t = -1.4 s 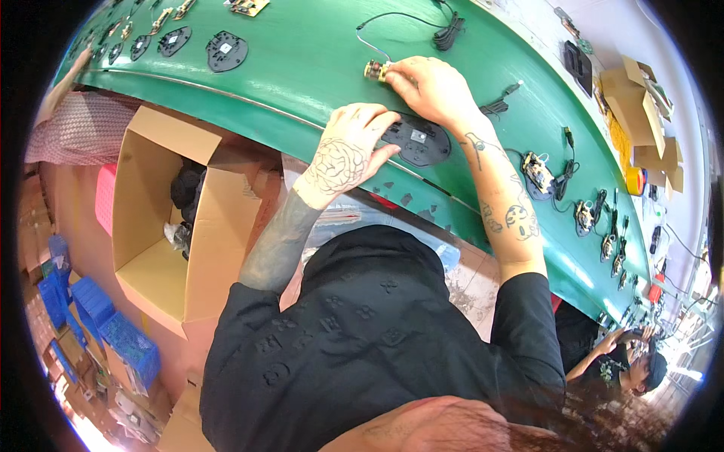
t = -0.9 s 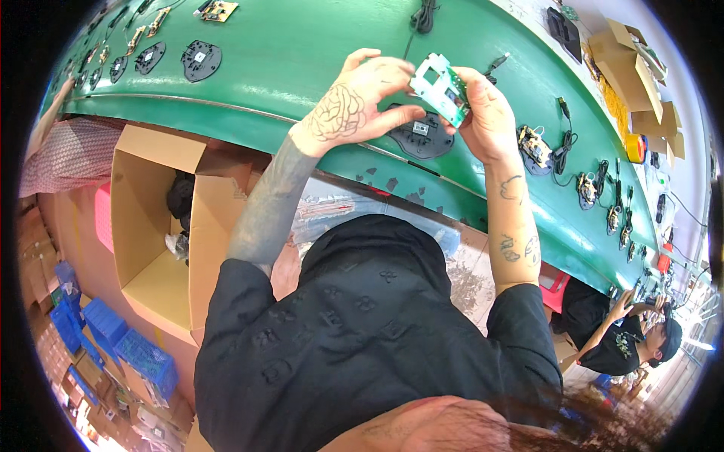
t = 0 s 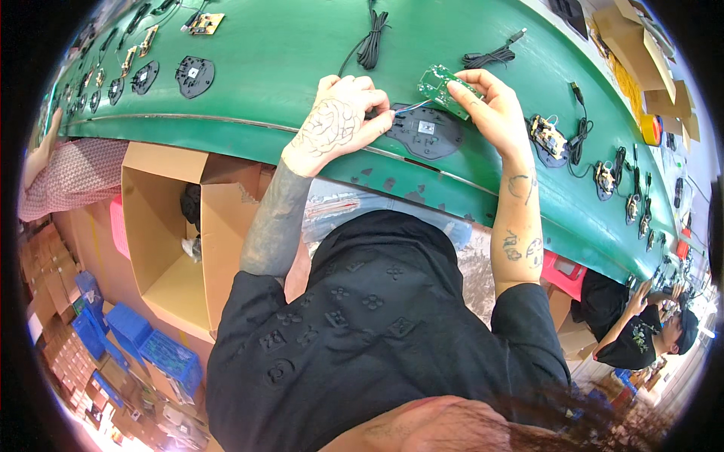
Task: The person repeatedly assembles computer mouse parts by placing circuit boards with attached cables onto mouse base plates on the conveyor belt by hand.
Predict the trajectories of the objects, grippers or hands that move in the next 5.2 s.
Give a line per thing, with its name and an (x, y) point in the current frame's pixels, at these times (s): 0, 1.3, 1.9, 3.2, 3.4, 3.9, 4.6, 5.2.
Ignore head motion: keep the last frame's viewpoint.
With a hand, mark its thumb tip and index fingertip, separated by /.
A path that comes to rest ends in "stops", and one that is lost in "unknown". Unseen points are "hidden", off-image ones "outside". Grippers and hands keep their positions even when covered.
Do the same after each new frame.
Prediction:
black mouse base plate: (424, 130) (424, 130) (424, 130) (434, 133) (432, 132) (427, 129) (414, 118) (417, 119)
circuit board with black USB cable: (449, 90) (452, 84) (457, 110) (430, 134) (429, 138) (423, 132) (412, 118) (415, 119)
left hand: (390, 116)/(377, 116) (400, 116)/(410, 110) (397, 121)/(413, 112) (399, 144)/(410, 118) (401, 151)/(408, 120) (397, 146)/(403, 113) (396, 131)/(397, 104) (398, 133)/(400, 105)
right hand: (449, 86)/(452, 78) (449, 77)/(459, 77) (458, 117)/(454, 98) (453, 163)/(440, 144) (454, 171)/(437, 151) (447, 164)/(431, 146) (434, 129)/(436, 114) (433, 129)/(435, 118)

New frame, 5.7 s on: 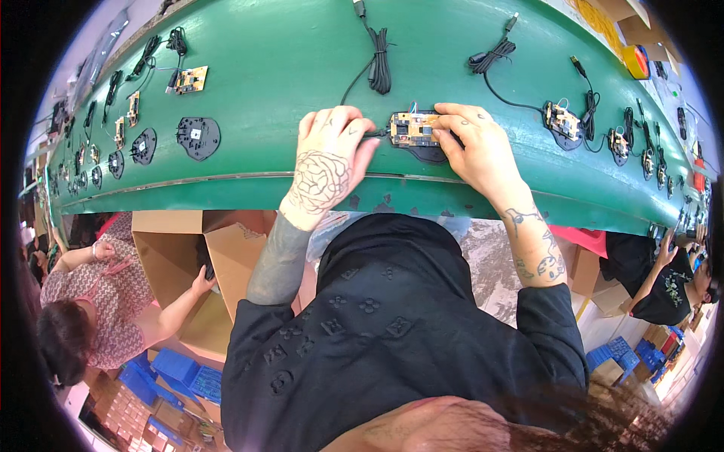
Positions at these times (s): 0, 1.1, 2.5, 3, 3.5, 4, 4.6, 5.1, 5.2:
black mouse base plate: (428, 136) (426, 133) (507, 105) stops
circuit board with black USB cable: (420, 129) (421, 127) (503, 98) stops
black mouse base plate: (198, 137) (198, 137) (296, 135) (344, 129) (338, 132) stops
circuit board with black USB cable: (191, 79) (191, 79) (219, 74) (369, 75) (349, 93) (358, 83) stops
left hand: (379, 143)/(374, 123) (385, 121)/(382, 117) (299, 155)/(281, 122) (336, 135)/(336, 123) (336, 120)/(317, 94) (307, 118)/(299, 117) (319, 127)/(308, 129) (322, 127)/(329, 113) (321, 127)/(331, 112)
right hand: (438, 132)/(438, 123) (423, 133)/(422, 120) (220, 84)/(221, 70) (379, 62)/(364, 63) (347, 110)/(343, 82) (358, 88)/(362, 69) (356, 88)/(364, 65) (360, 85)/(362, 61) (362, 91)/(363, 67)

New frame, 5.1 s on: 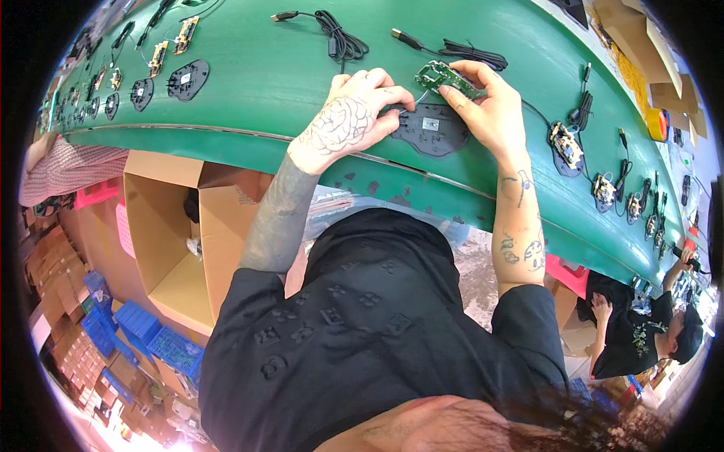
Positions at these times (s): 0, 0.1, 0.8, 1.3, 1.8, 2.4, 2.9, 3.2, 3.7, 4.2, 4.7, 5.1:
black mouse base plate: (430, 129) (430, 129) (430, 129) (426, 128) (426, 126) (423, 130) (421, 129) (425, 132) (405, 121) stops
circuit board with black USB cable: (446, 81) (446, 86) (421, 120) (423, 124) (425, 122) (422, 121) (419, 120) (424, 124) (403, 115) stops
left hand: (392, 115)/(404, 104) (391, 115)/(406, 104) (390, 116)/(412, 97) (396, 131)/(403, 108) (405, 141)/(405, 111) (408, 132)/(411, 104) (411, 135)/(412, 105) (406, 135)/(407, 106) (388, 130)/(388, 99) (386, 135)/(385, 105) (376, 134)/(376, 103) (352, 117)/(355, 107)
right hand: (445, 88)/(451, 66) (447, 94)/(453, 72) (435, 142)/(425, 125) (445, 150)/(424, 132) (453, 154)/(428, 136) (455, 143)/(426, 124) (431, 167)/(421, 125) (445, 144)/(444, 114) (423, 123)/(426, 115) (422, 125)/(426, 118) (422, 124)/(427, 115) (419, 127)/(421, 110)

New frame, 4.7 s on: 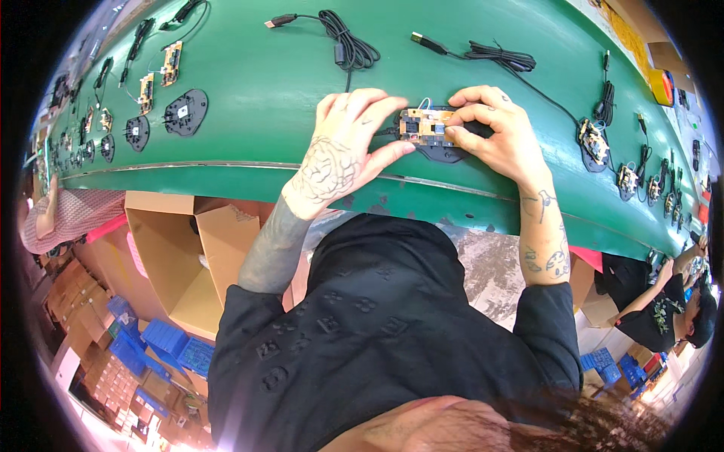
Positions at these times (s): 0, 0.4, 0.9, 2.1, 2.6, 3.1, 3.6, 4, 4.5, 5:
black mouse base plate: (438, 133) (435, 131) (434, 132) (451, 102) (524, 80) (541, 100) stops
circuit board with black USB cable: (429, 127) (428, 124) (428, 125) (445, 94) (519, 74) (541, 93) stops
black mouse base plate: (185, 112) (185, 112) (185, 112) (185, 112) (185, 112) (213, 111) (295, 125) (314, 123) (330, 129) (334, 130)
circuit board with black USB cable: (171, 63) (171, 63) (171, 63) (171, 63) (171, 63) (171, 63) (223, 45) (397, 38) (363, 74) (341, 84)
left hand: (404, 145)/(400, 112) (375, 129)/(379, 120) (375, 126)/(384, 117) (312, 43)/(319, 20) (183, 123)/(170, 112) (245, 116)/(217, 95) (325, 138)/(309, 113) (317, 147)/(309, 124) (322, 130)/(322, 120) (326, 132)/(326, 122)
right hand: (451, 130)/(455, 119) (449, 133)/(450, 115) (450, 137)/(448, 120) (434, 111)/(433, 97) (495, 68)/(501, 57) (208, 64)/(203, 48) (246, 5)/(247, 19) outside/(401, 18) (376, 60)/(366, 64) (355, 77)/(348, 77)

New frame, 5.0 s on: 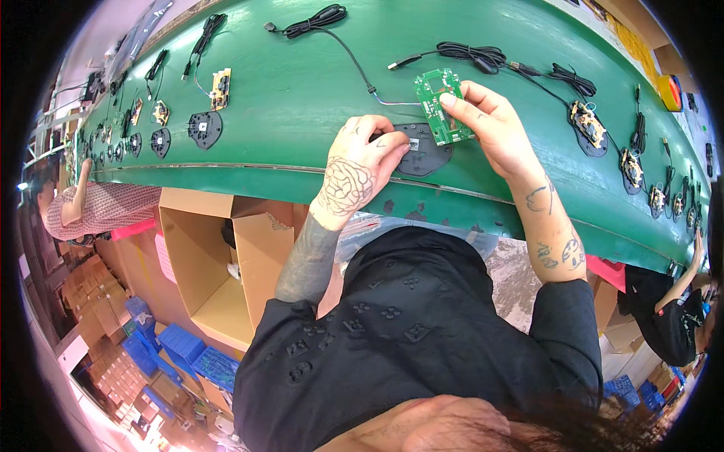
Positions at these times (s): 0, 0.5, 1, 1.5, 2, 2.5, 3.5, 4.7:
black mouse base plate: (414, 148) (408, 151) (408, 151) (408, 151) (408, 151) (408, 151) (406, 152) (373, 110)
circuit board with black USB cable: (445, 106) (429, 133) (429, 108) (425, 98) (415, 108) (396, 146) (398, 144) (362, 103)
left hand: (403, 149)/(404, 140) (412, 148)/(391, 125) (373, 137)/(367, 135) (379, 143)/(370, 136) (381, 141)/(396, 129) (382, 144)/(399, 124) (394, 168)/(392, 136) (368, 126)/(366, 100)
right hand: (442, 101)/(432, 100) (443, 118)/(428, 125) (427, 114)/(432, 105) (424, 106)/(438, 95) (431, 117)/(435, 95) (427, 168)/(415, 153) (449, 173)/(423, 158) (411, 124)/(391, 110)

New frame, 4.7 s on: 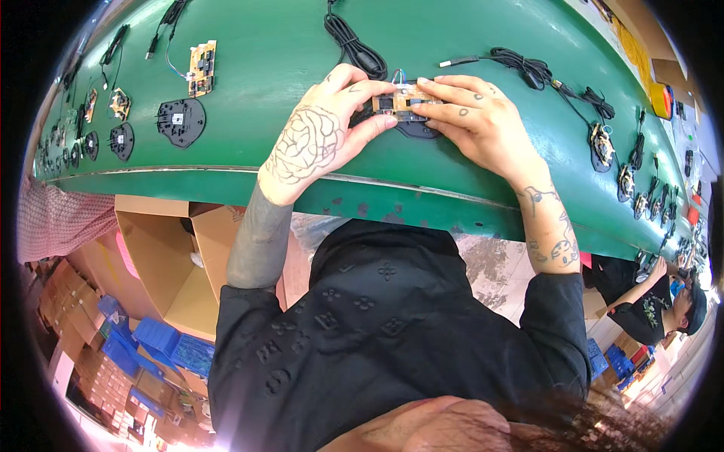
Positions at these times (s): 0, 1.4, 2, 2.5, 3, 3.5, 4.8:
left hand: (392, 123)/(390, 92) (386, 119)/(382, 88) (385, 127)/(384, 95) (383, 130)/(383, 97) (381, 131)/(376, 95) (343, 118)/(341, 109) (359, 113)/(360, 106)
right hand: (435, 122)/(417, 106) (443, 127)/(416, 105) (430, 113)/(432, 103) (428, 116)/(428, 106) (424, 114)/(426, 105) (421, 120)/(426, 110) (415, 121)/(420, 97)

